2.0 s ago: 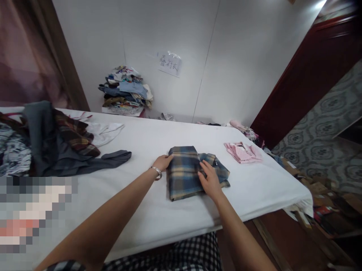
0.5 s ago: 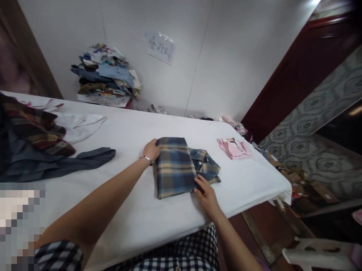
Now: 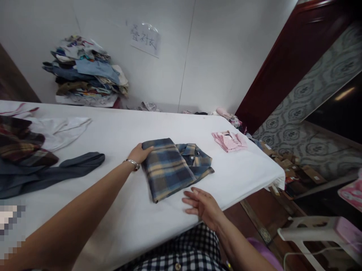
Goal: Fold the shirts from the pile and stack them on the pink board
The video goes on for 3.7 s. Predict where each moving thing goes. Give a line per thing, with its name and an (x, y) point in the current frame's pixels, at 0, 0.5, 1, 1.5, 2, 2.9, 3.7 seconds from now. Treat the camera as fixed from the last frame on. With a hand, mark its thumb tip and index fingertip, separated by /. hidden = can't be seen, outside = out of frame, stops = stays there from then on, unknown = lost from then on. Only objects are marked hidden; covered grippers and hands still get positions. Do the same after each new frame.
blue and tan plaid shirt: (173, 166) (175, 172) (178, 174) (182, 144) (170, 175) (170, 174) (170, 172)
left hand: (152, 148)/(147, 148) (158, 156)/(153, 152) (175, 150)/(171, 145) (171, 124)/(169, 114) (141, 198)/(146, 175) (143, 169)/(140, 168) (153, 172)/(144, 166)
right hand: (194, 190)/(192, 189) (190, 184)/(193, 189) (197, 183)/(194, 187) (208, 155)/(206, 150) (201, 194)/(191, 185) (198, 172)/(199, 163) (201, 171)/(203, 162)

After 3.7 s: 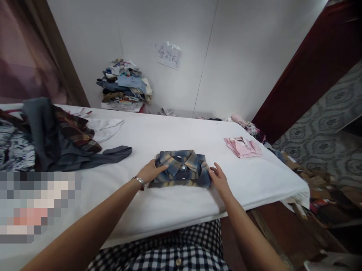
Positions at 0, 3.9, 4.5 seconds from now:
blue and tan plaid shirt: (182, 169) (249, 146) (249, 146)
left hand: (168, 166)/(161, 160) (163, 204)/(168, 201) (102, 160)/(105, 158)
right hand: (210, 170)/(213, 164) (226, 144)/(224, 141) (175, 174)/(171, 170)

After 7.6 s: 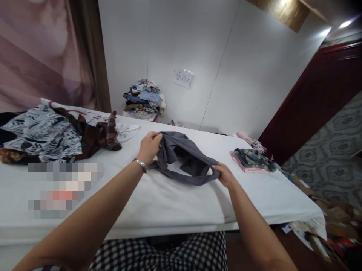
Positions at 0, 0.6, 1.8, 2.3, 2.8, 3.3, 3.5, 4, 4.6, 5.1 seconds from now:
gray long-sleeved shirt: (184, 154) (182, 167) (186, 157) (160, 177) (161, 176) (166, 182) (167, 183) (168, 183) (166, 184) (172, 163)
left hand: (161, 136)/(162, 138) (146, 147)/(145, 148) (166, 150)/(171, 153) (134, 160)/(140, 166) (142, 174)/(136, 165) (140, 174)/(140, 164) (141, 175)/(142, 164) (137, 172)/(139, 159) (137, 168)/(139, 156) (143, 143)/(140, 129)

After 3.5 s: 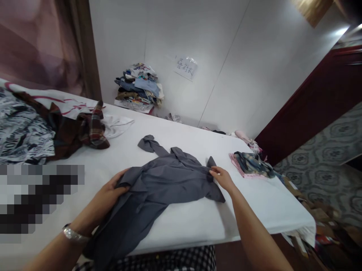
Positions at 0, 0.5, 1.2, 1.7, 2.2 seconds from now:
gray long-sleeved shirt: (161, 187) (162, 186) (159, 186) (169, 167) (170, 162)
left hand: (130, 186)/(133, 170) (125, 184)/(129, 166) (126, 178)/(129, 162) (132, 162)/(129, 136) unknown
right hand: (210, 172)/(210, 169) (207, 138)/(206, 139) (210, 185)/(212, 179) (252, 162)/(246, 161) (219, 146)/(220, 143)

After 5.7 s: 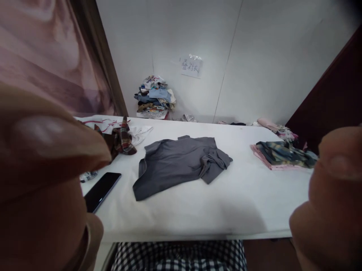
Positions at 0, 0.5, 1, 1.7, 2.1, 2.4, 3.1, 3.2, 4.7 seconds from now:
gray long-sleeved shirt: (178, 162) (178, 162) (180, 159) (183, 163) (178, 163) (179, 163) (188, 163) (189, 162) (191, 155)

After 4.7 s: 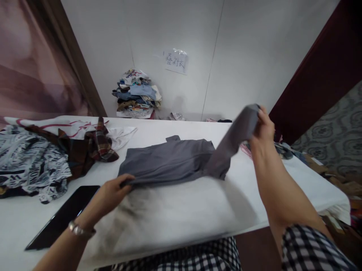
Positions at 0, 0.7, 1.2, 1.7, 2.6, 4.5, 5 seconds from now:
gray long-sleeved shirt: (181, 160) (174, 159) (181, 179) (177, 183) (185, 181) (177, 181) (179, 181)
left hand: (131, 183)/(134, 180) (131, 173)/(123, 166) (125, 190)/(125, 181) (121, 201)/(120, 189) (188, 143)/(184, 148) (137, 186)/(143, 179) (144, 164)/(155, 156)
right hand: (256, 110)/(255, 105) (215, 169)/(216, 162) (235, 172)/(236, 176) (234, 177)/(233, 172) (219, 155)/(217, 158) (221, 171)/(215, 162) (230, 159)/(223, 155)

